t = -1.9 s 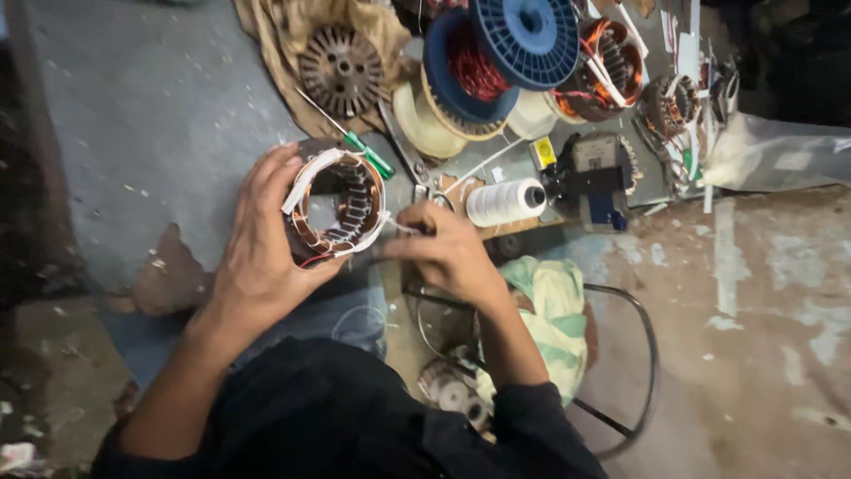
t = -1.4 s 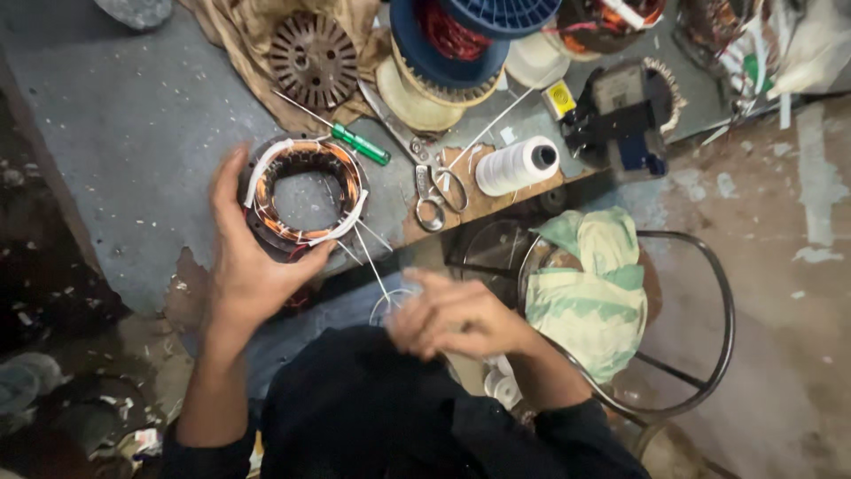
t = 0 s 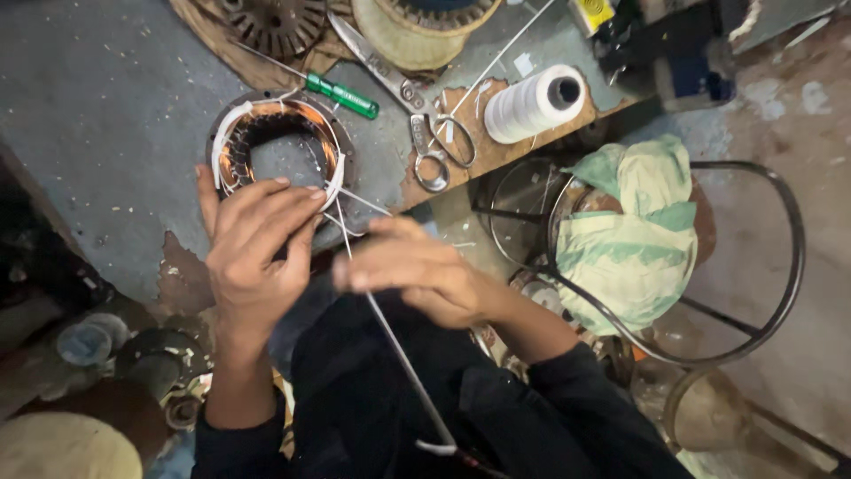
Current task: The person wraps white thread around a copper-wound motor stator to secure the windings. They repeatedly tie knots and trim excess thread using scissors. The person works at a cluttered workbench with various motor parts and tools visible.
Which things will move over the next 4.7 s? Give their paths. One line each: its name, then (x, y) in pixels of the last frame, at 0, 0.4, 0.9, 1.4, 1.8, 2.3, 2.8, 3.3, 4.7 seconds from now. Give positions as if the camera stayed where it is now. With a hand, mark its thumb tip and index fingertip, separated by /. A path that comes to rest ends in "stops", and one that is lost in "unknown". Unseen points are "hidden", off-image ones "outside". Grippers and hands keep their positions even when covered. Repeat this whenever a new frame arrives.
copper-wound motor stator: (279, 157) (276, 157) (277, 158) (272, 165) (269, 180) (271, 184) (273, 181) (268, 192) (303, 197)
length of white thread: (386, 326) (434, 259) (406, 313) (369, 310) (349, 325) (369, 330) (380, 310) (383, 314) (402, 223)
left hand: (314, 213)/(318, 197) (311, 218)/(315, 204) (304, 214)/(312, 197) (309, 217)/(302, 208) (302, 237)/(295, 232) (320, 243)/(301, 237) (318, 235)/(305, 215) (323, 239)/(197, 189) (353, 244)/(225, 187)
right hand: (399, 275)/(365, 263) (439, 287)/(429, 238) (390, 230)/(376, 229) (332, 223)/(332, 220) (340, 252)/(334, 252) (344, 252)/(333, 248) (356, 264)/(363, 241) (506, 414)/(480, 419) (436, 208)/(428, 202)

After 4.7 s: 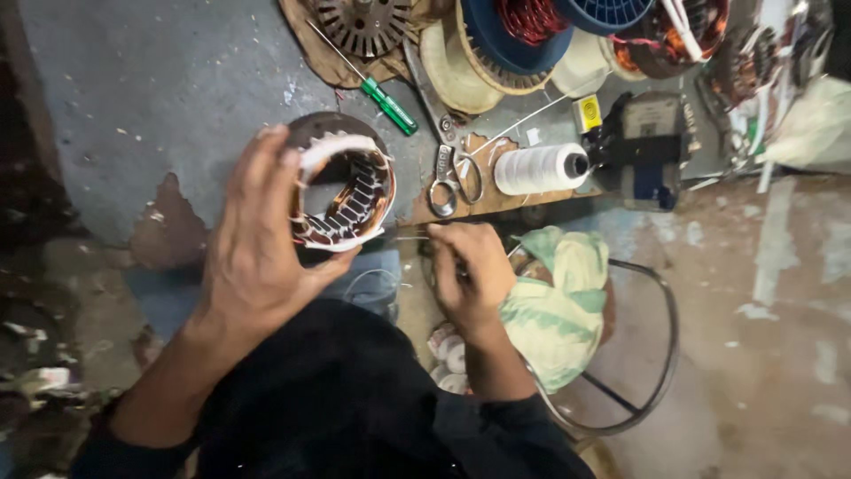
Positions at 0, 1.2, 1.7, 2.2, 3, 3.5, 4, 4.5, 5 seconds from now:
copper-wound motor stator: (338, 186) (377, 158) (406, 141) (380, 150) (328, 167) (315, 164) (316, 164) (310, 166) (305, 171)
length of white thread: (406, 238) hidden hidden hidden (382, 270) (402, 316) (332, 330) (377, 329) (415, 290)
left hand: (356, 245)/(286, 152) (391, 232)/(338, 113) (413, 225)/(333, 68) (408, 169)/(349, 59) (352, 219)/(327, 160) (328, 226)/(333, 222) (331, 227)/(332, 221) (321, 231)/(320, 227) (315, 234)/(320, 225)
right hand: (439, 234)/(438, 226) (411, 235)/(403, 217) (430, 194)/(421, 180) (409, 162)/(408, 149) (414, 424)/(405, 407) (670, 473)/outside (362, 260)/(375, 243) (351, 329)/(350, 288) (432, 280)/(392, 315)

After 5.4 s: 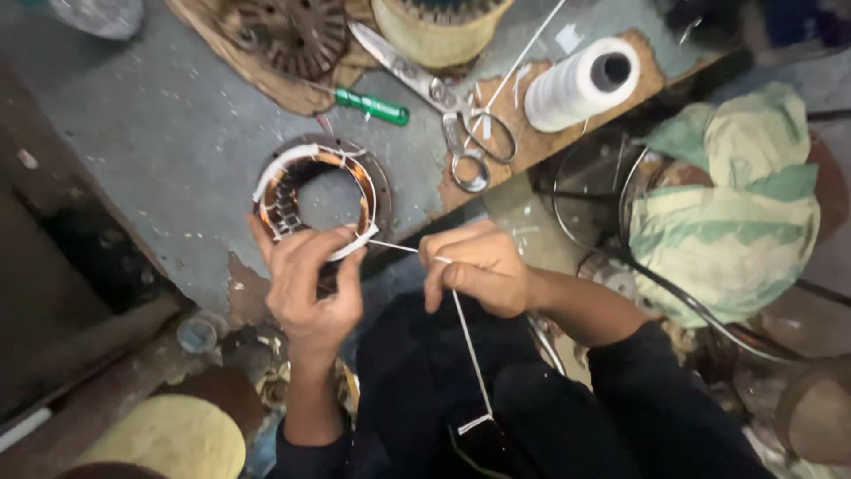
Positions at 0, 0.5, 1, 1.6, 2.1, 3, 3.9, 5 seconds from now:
copper-wound motor stator: (322, 200) (319, 200) (312, 205) (338, 229) (331, 223) (315, 202) (320, 195) (319, 196)
length of white thread: (455, 295) (428, 304) (382, 372) hidden hidden (396, 259) (431, 302) (439, 292)
left hand: (356, 244)/(347, 235) (343, 250)/(338, 234) (359, 259)/(213, 170) (369, 259)/(309, 229) (365, 257)/(315, 225) (351, 250)/(228, 172) (359, 248)/(361, 224) (358, 252)/(365, 233)
right hand: (448, 271)/(440, 298) (433, 286)/(422, 317) (480, 362)/(451, 364) (515, 215)/(487, 208) (470, 216)/(426, 210) (465, 364)/(451, 349) (537, 321)/(539, 308) (461, 252)/(458, 275)

